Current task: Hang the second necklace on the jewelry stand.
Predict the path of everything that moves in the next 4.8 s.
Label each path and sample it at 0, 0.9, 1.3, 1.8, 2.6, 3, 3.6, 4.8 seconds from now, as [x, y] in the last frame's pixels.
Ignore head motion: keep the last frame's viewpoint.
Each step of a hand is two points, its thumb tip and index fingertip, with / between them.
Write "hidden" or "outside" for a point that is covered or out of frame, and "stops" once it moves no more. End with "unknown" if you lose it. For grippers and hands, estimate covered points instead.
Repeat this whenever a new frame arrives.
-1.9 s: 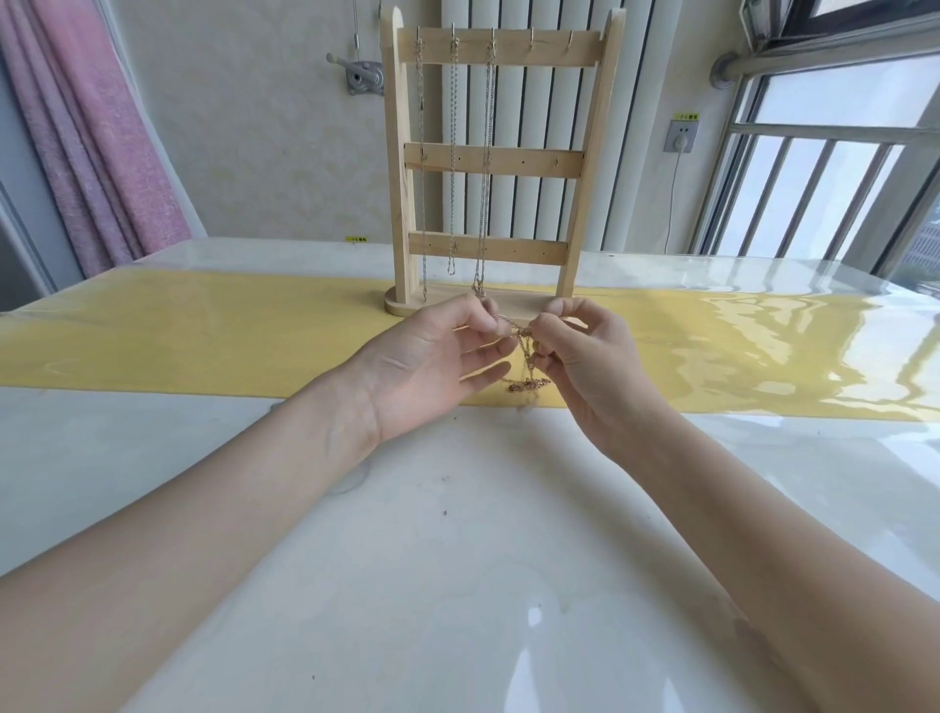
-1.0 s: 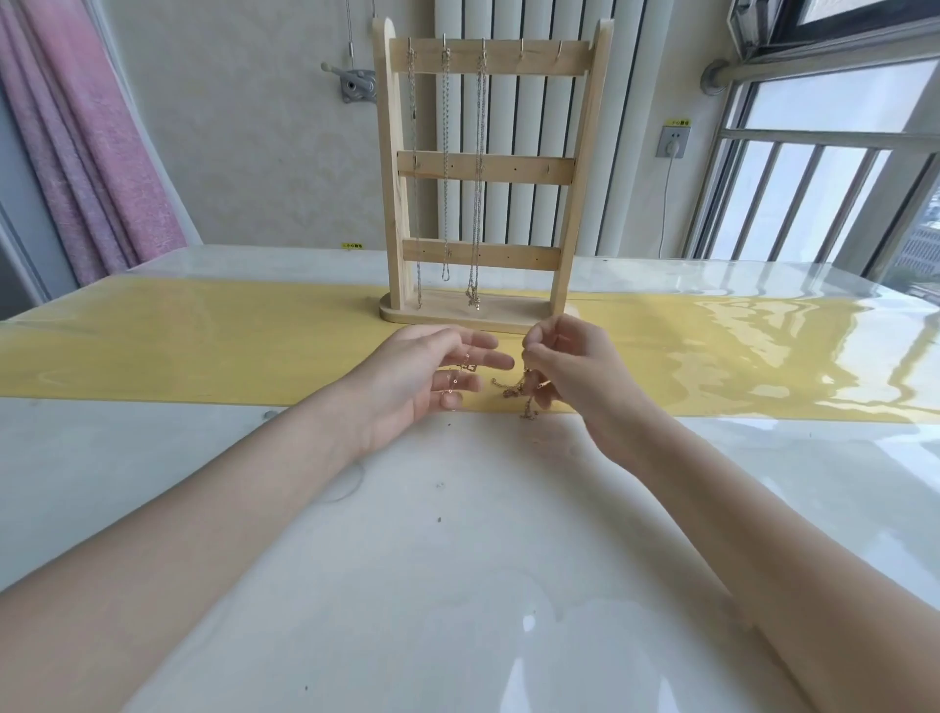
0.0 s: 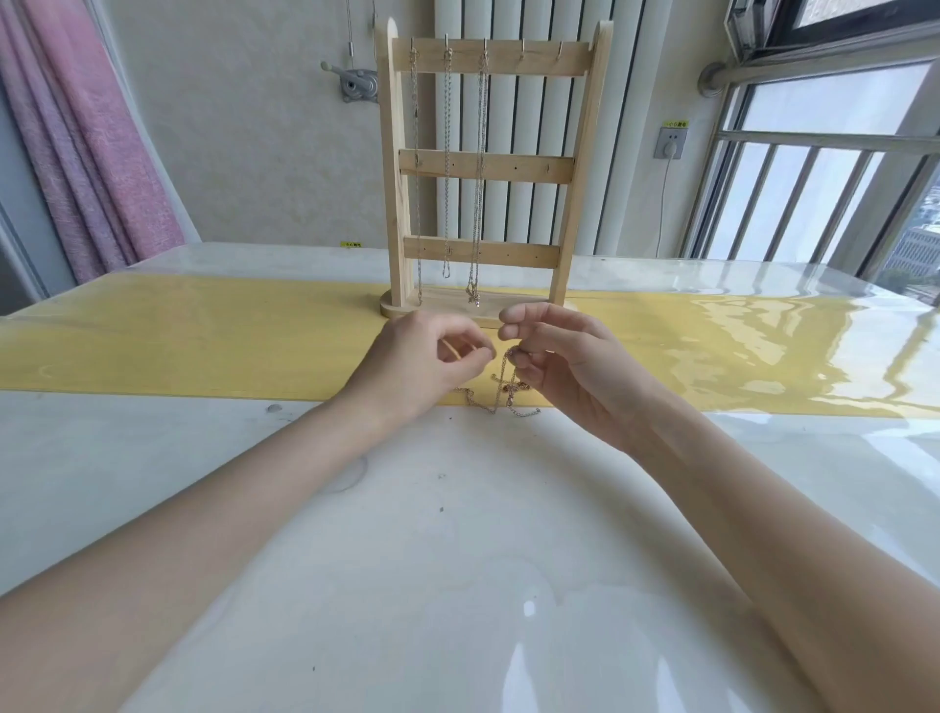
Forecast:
thin chain necklace with round pendant: [502, 382] [499, 379] [488, 377] [485, 380] [481, 386] [483, 406] [488, 400] [496, 400]
left hand: [490, 354]/[497, 359] [501, 344]/[502, 349] [488, 338]/[494, 348] [486, 344]/[485, 349] [482, 357]/[482, 363] [484, 384]/[490, 385] [486, 369]/[491, 371] [499, 369]/[498, 376]
right hand: [510, 340]/[501, 321] [503, 345]/[499, 326] [495, 335]/[494, 342] [492, 350]/[494, 356] [485, 361]/[484, 366] [488, 388]/[496, 391] [495, 372]/[503, 381] [493, 360]/[506, 380]

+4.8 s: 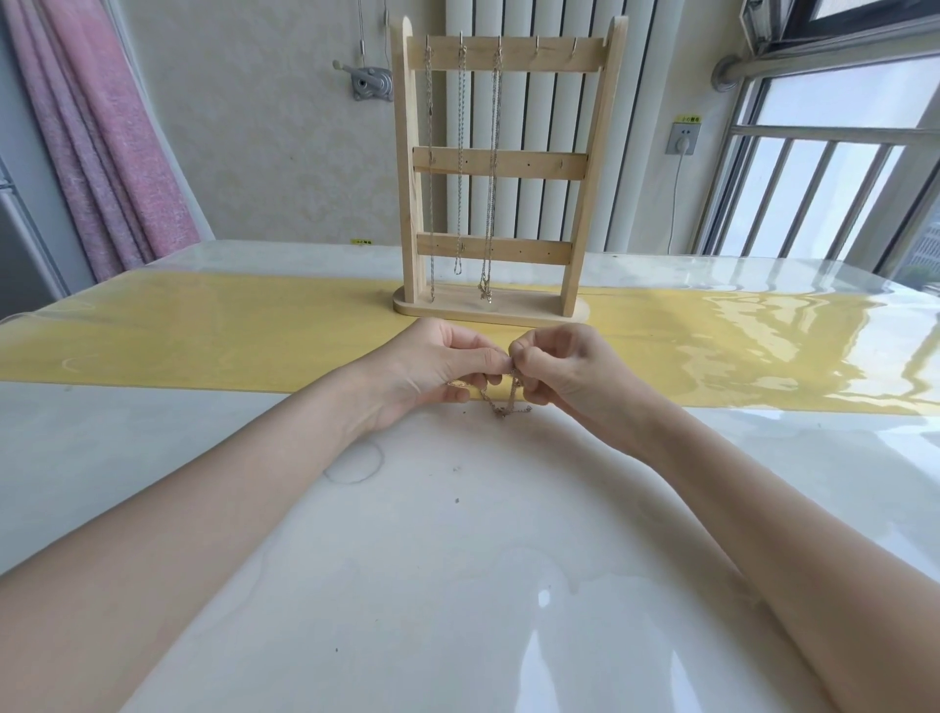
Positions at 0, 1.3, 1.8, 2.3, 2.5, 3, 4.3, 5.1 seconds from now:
left hand: [514, 363]/[512, 370] [510, 353]/[487, 326] [501, 363]/[480, 334] [499, 374]/[487, 345] [500, 377]/[490, 351] [517, 355]/[486, 326] [512, 337]/[513, 342] [520, 367]/[511, 346]
right hand: [507, 355]/[520, 374] [509, 343]/[512, 353] [501, 362]/[511, 337] [505, 379]/[515, 355] [502, 380]/[509, 356] [512, 359]/[529, 340] [511, 343]/[529, 319] [504, 348]/[520, 320]

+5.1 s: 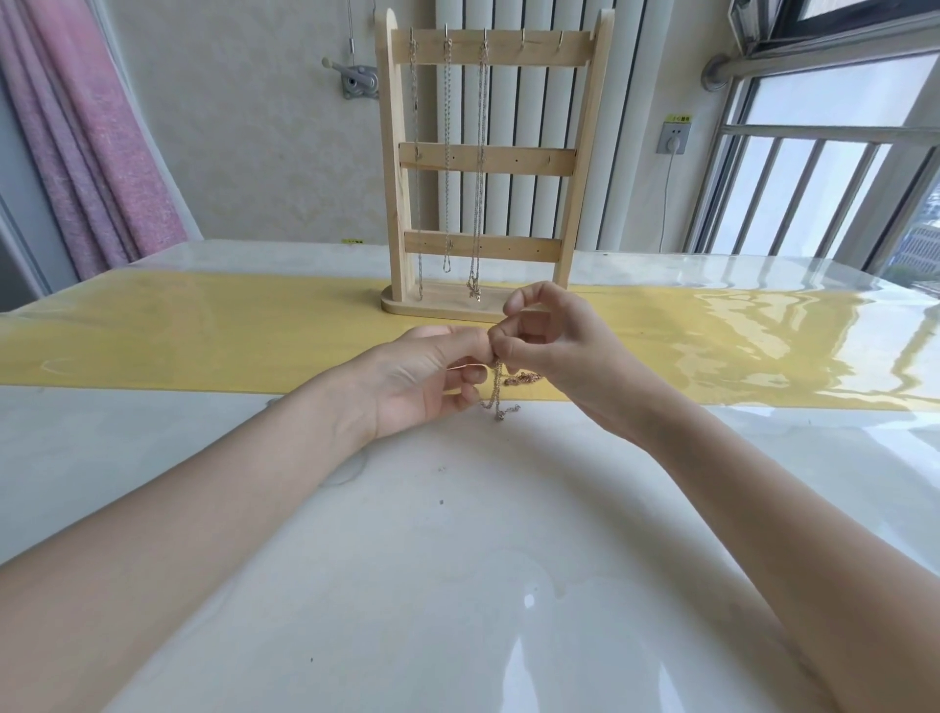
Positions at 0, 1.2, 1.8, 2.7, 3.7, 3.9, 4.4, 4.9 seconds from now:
thin chain necklace with round pendant: [496, 387] [484, 416] [511, 347] [491, 372] [501, 385] [501, 386] [500, 375] [497, 373]
left hand: [507, 365]/[498, 344] [484, 407]/[504, 401] [509, 335]/[535, 352] [486, 336]/[494, 324] [501, 340]/[506, 347] [505, 344]/[507, 350] [501, 325]/[495, 331] [495, 318]/[492, 328]
right hand: [490, 345]/[506, 317] [496, 414]/[492, 411] [523, 296]/[529, 293] [501, 331]/[502, 340] [500, 347]/[504, 354] [498, 351]/[503, 358] [495, 335]/[506, 350] [489, 339]/[504, 353]

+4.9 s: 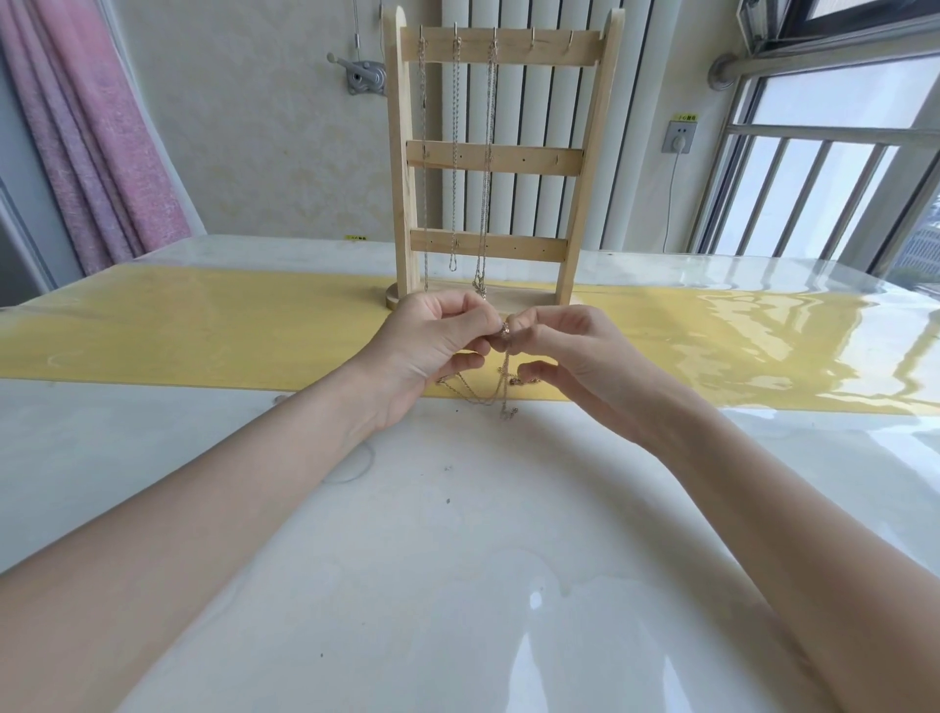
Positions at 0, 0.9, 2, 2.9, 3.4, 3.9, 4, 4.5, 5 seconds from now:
thin chain necklace with round pendant: [504, 373] [488, 382] [492, 382] [497, 400] [490, 364] [491, 372] [494, 371] [497, 376] [502, 384]
left hand: [502, 319]/[499, 328] [487, 337]/[486, 347] [487, 345]/[489, 346] [504, 339]/[498, 342] [484, 303]/[488, 314] [490, 312]/[495, 325] [490, 311]/[495, 325] [498, 338]/[497, 342] [499, 342]/[499, 351]
right hand: [495, 339]/[511, 353] [487, 348]/[496, 347] [496, 338]/[500, 355] [501, 352]/[501, 346] [503, 321]/[507, 330] [492, 332]/[496, 342] [495, 332]/[501, 342] [497, 344]/[509, 353] [502, 368]/[507, 373]

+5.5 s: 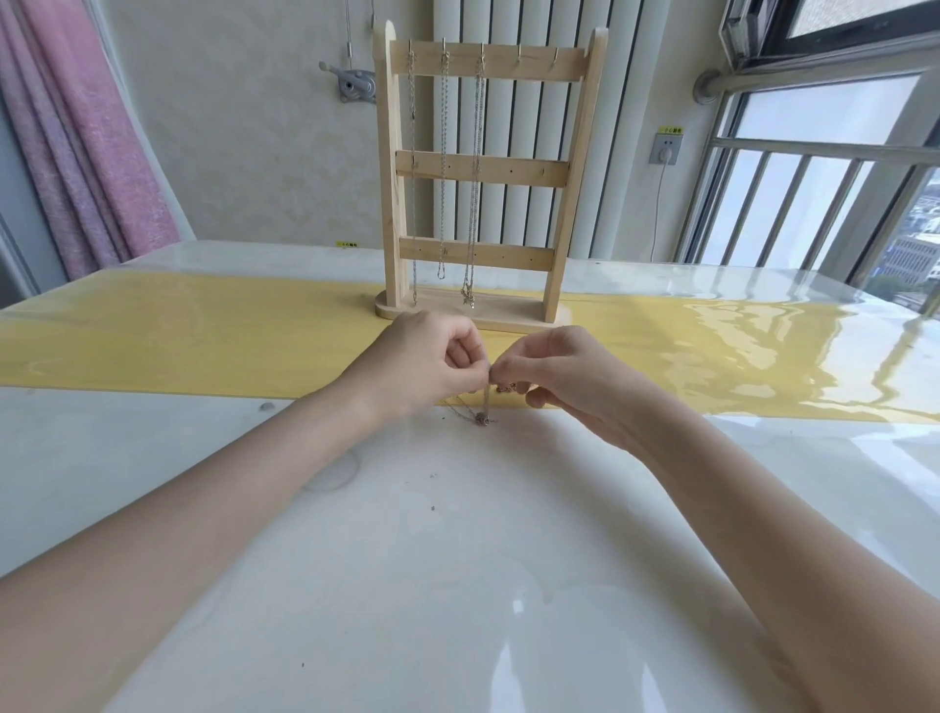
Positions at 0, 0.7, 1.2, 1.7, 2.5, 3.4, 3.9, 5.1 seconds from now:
thin chain necklace with round pendant: [485, 401] [471, 383] [482, 401] [482, 405] [481, 379] stops
left hand: [486, 367]/[486, 372] [485, 342]/[471, 355] [484, 360]/[482, 363] [490, 365]/[485, 369] [478, 333]/[474, 343] [483, 331]/[462, 316] [480, 357]/[487, 353] [482, 348]/[481, 340]
right hand: [490, 379]/[498, 387] [485, 348]/[500, 368] [491, 370]/[505, 375] [496, 378]/[520, 379] [494, 360]/[510, 362] [484, 343]/[484, 354] [497, 360]/[500, 376] [495, 361]/[502, 363]

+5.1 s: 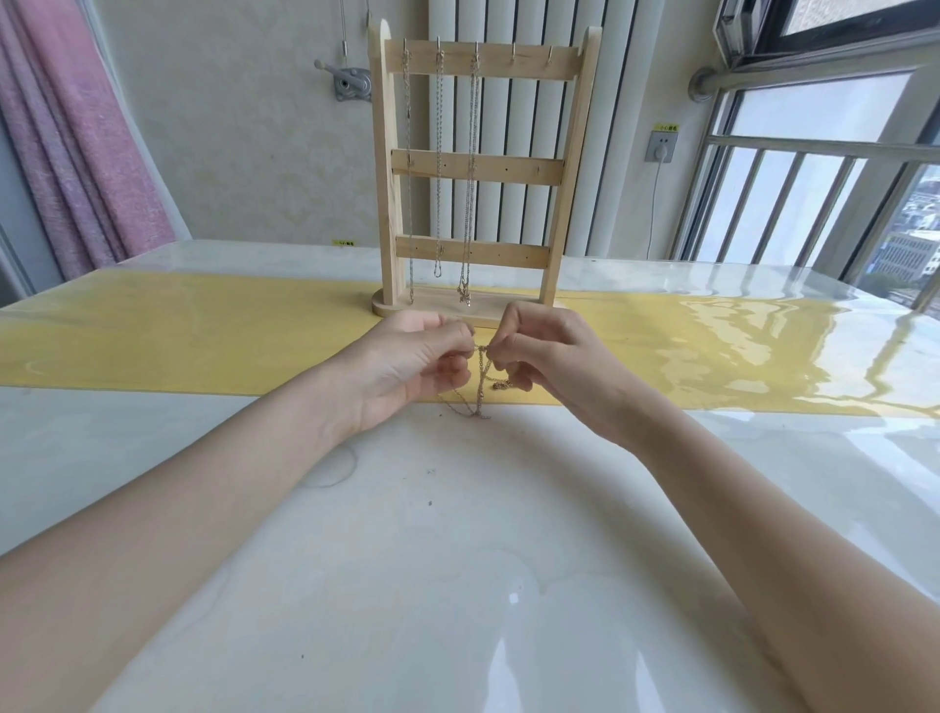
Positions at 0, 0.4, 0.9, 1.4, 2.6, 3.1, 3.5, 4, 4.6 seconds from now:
left hand: [478, 345]/[477, 337] [488, 356]/[490, 360] [492, 352]/[487, 359] [476, 340]/[477, 347] [495, 345]/[498, 342] [483, 344]/[480, 345] [496, 347]/[481, 331] [493, 353]/[480, 339] [482, 335]/[467, 317]
right hand: [491, 357]/[498, 359] [492, 350]/[504, 354] [495, 358]/[502, 363] [487, 337]/[479, 356] [501, 347]/[498, 364] [504, 340]/[509, 363] [499, 348]/[505, 365] [494, 355]/[500, 366] [492, 340]/[505, 363]

